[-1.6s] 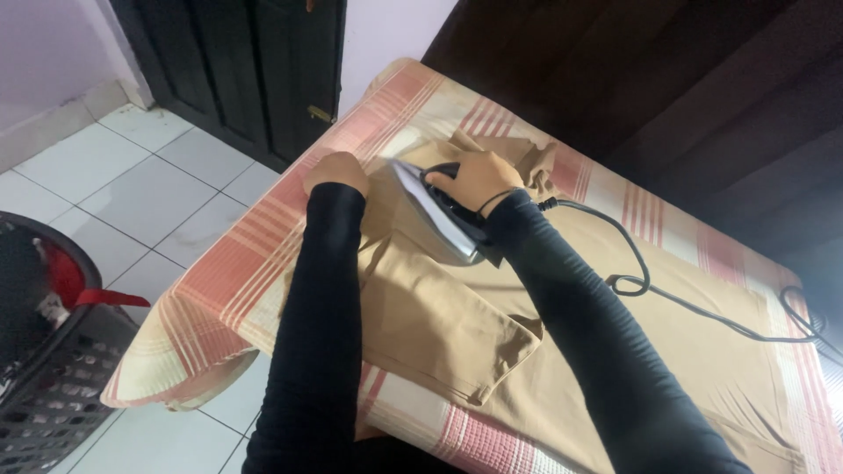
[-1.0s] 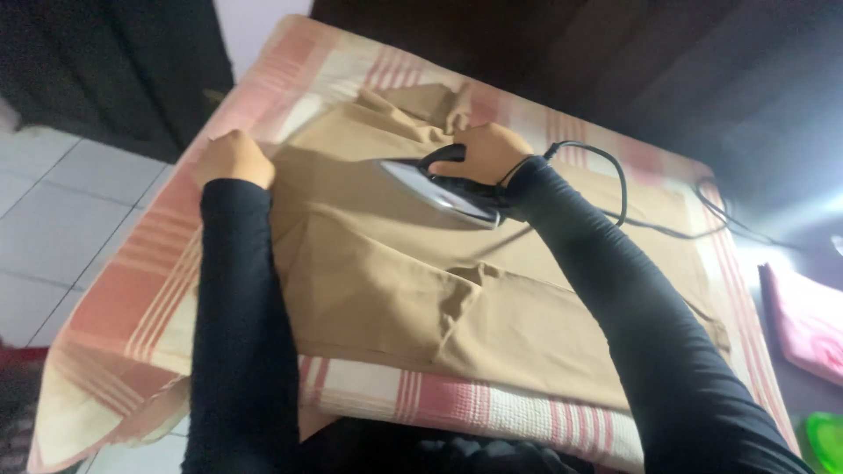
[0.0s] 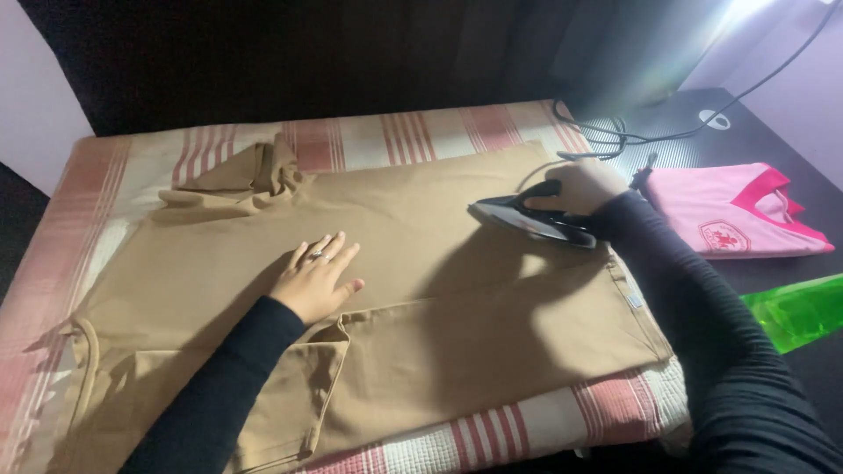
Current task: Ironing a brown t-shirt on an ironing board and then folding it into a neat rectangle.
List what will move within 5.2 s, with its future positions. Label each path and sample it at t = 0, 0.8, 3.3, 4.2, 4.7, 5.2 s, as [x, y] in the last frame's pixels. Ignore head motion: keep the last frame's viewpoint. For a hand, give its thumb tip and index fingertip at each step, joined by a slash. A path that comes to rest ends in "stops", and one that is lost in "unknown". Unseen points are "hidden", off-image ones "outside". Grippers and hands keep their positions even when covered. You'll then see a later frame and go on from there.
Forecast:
black and silver iron: [537, 217] [481, 172] [564, 111] stops
brown t-shirt: [375, 290] [375, 290] [375, 290] [370, 298] [371, 306] [404, 328]
left hand: [363, 282]/[357, 248] [336, 183]/[324, 165] unknown
right hand: [528, 204]/[556, 192] [476, 155]/[503, 148] [669, 340]/[690, 316] [516, 173]/[505, 159] [532, 143]/[540, 141] unknown

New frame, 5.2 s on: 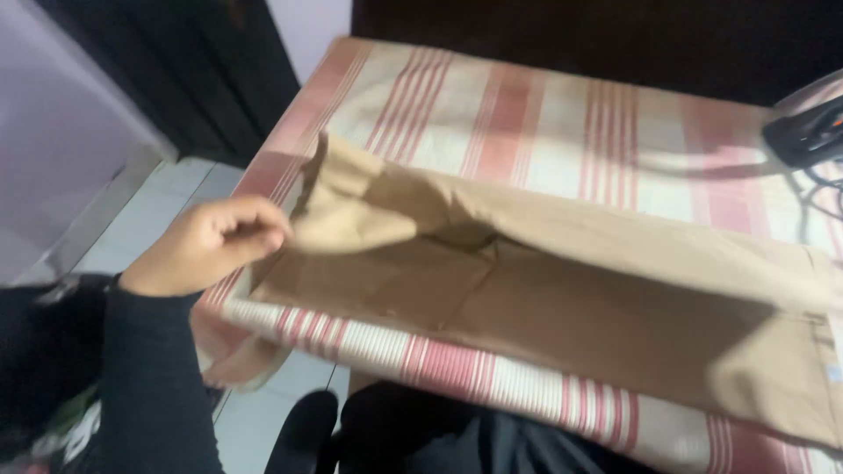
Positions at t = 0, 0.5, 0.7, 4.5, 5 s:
brown t-shirt: [540, 283] [542, 302] [510, 280] [531, 289] [519, 276]
left hand: [282, 238]/[293, 241] [290, 198]/[295, 211] [296, 204]/[295, 216] [287, 136]/[284, 138] [326, 137]/[309, 162]

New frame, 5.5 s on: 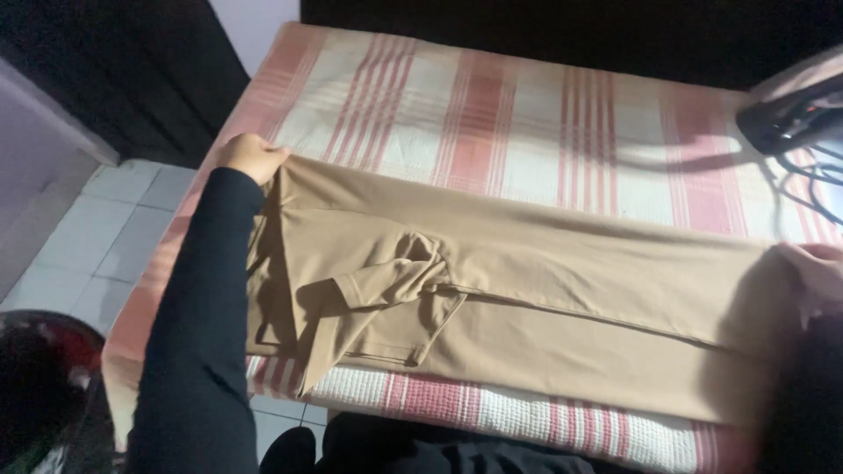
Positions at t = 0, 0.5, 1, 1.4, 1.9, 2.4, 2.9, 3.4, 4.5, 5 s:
black and silver iron: [794, 112] [794, 112] [794, 112] [794, 112] [794, 112] outside [774, 397] [686, 375] [356, 225] [384, 233]
brown t-shirt: [514, 290] [516, 295] [522, 292] [522, 292] [522, 292] [512, 300] [497, 305] [476, 296] [486, 300] [486, 300]
left hand: [291, 153]/[275, 159] [375, 176]/[364, 176] [517, 265]/[537, 226] [444, 215]/[454, 184] [318, 170]/[301, 138] [289, 188]/[281, 162] [296, 181]/[276, 170] [287, 189]/[306, 175] [212, 172]/[215, 151] [293, 184]/[298, 172]
right hand: [781, 244]/[781, 257] [780, 248]/[779, 242] [574, 282]/[575, 229] [712, 256]/[739, 225] [826, 130]/outside outside [712, 321]/[759, 309] [659, 278]/[701, 277] [366, 186]/[411, 172] [399, 189]/[435, 175]

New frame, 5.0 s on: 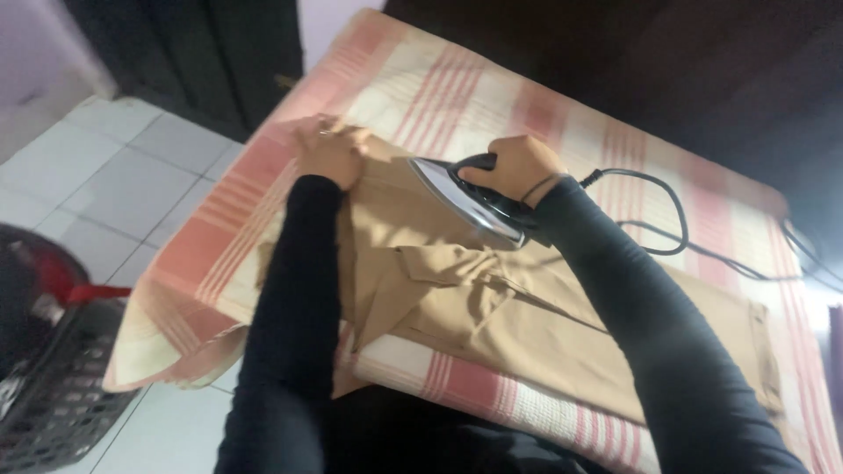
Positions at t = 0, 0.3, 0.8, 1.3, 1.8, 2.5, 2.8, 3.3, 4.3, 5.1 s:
black and silver iron: [470, 200] [597, 258] [635, 314] [614, 300] [609, 284] [675, 290] [696, 344] [668, 327] [762, 264] [788, 233]
left hand: [356, 148]/[360, 139] [366, 148]/[368, 132] [437, 188]/[439, 161] [436, 188]/[439, 163] [436, 184]/[429, 157] [429, 184]/[417, 152] [428, 182]/[415, 145] [428, 183]/[415, 145] [416, 177]/[406, 140] [398, 175]/[403, 169]
right hand: [464, 173]/[495, 169] [588, 236]/[623, 235] [625, 300]/[655, 293] [597, 282]/[630, 281] [594, 261]/[623, 260] [673, 273]/[704, 280] [697, 332]/[712, 310] [671, 315]/[700, 310] [787, 236]/[809, 256] [804, 251]/[839, 249]

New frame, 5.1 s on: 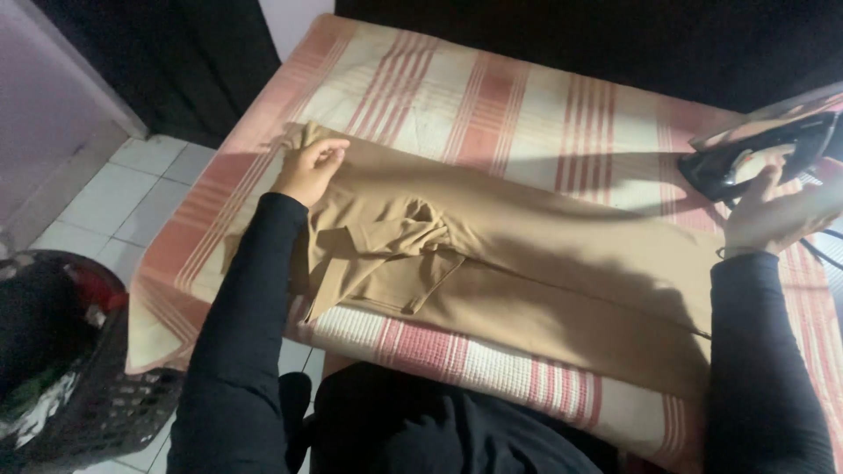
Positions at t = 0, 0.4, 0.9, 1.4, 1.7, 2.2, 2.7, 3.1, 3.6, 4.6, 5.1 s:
brown t-shirt: [487, 257] [487, 257] [496, 284] [511, 283] [519, 273] [517, 274] [513, 272] [517, 271] [528, 273] [519, 261] [514, 265]
left hand: [340, 155]/[349, 149] [317, 335]/[314, 280] [318, 329]/[309, 316] [331, 172]/[323, 165] [365, 159]/[351, 174] [332, 164]/[324, 169] [368, 157]/[355, 172] [387, 138]/[378, 144] [339, 188]/[333, 173] [308, 117]/[306, 110] [330, 206]/[325, 183]
right hand: [771, 175]/[803, 166] [420, 284]/[421, 264] [378, 275]/[386, 268] [486, 196]/[484, 197] [467, 217]/[491, 200] [464, 240]/[464, 212] [462, 227]/[468, 209] [469, 235]/[466, 216] [456, 243]/[465, 212] [457, 242]/[452, 218] [457, 235]/[461, 202]

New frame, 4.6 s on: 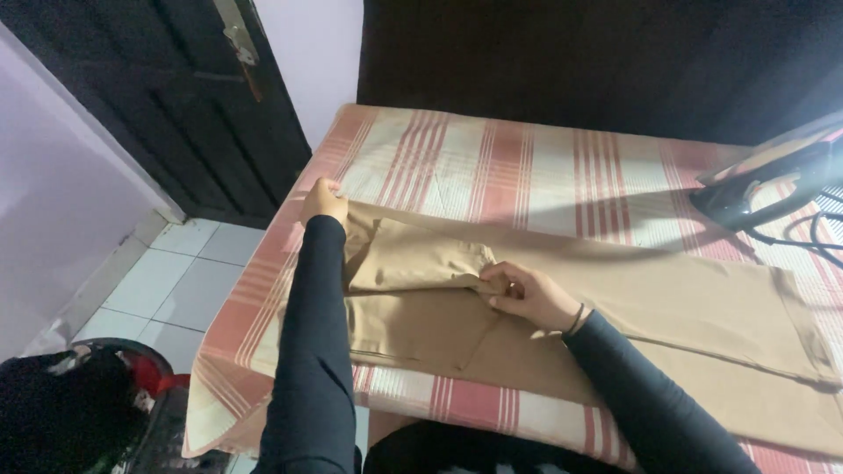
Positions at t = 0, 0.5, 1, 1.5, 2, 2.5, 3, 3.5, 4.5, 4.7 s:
brown t-shirt: [553, 309] [550, 314] [560, 325] [548, 320] [548, 320] [535, 320] [531, 324] [528, 319] [545, 321] [556, 321]
left hand: [341, 195]/[338, 190] [371, 275]/[364, 254] [344, 289]/[353, 291] [387, 219]/[365, 203] [372, 220]/[349, 203] [515, 287]/[496, 249] [530, 331]/[517, 278] [413, 324]/[388, 289] [402, 330]/[378, 296] [404, 324]/[377, 292]
right hand: [492, 297]/[484, 274] [491, 290]/[491, 259] [497, 302]/[495, 292] [479, 300]/[475, 271] [674, 266]/[689, 246] [765, 314]/[779, 268] [780, 336]/[826, 352] [795, 321]/[817, 346] [797, 271]/[798, 257] [799, 293]/[789, 280]

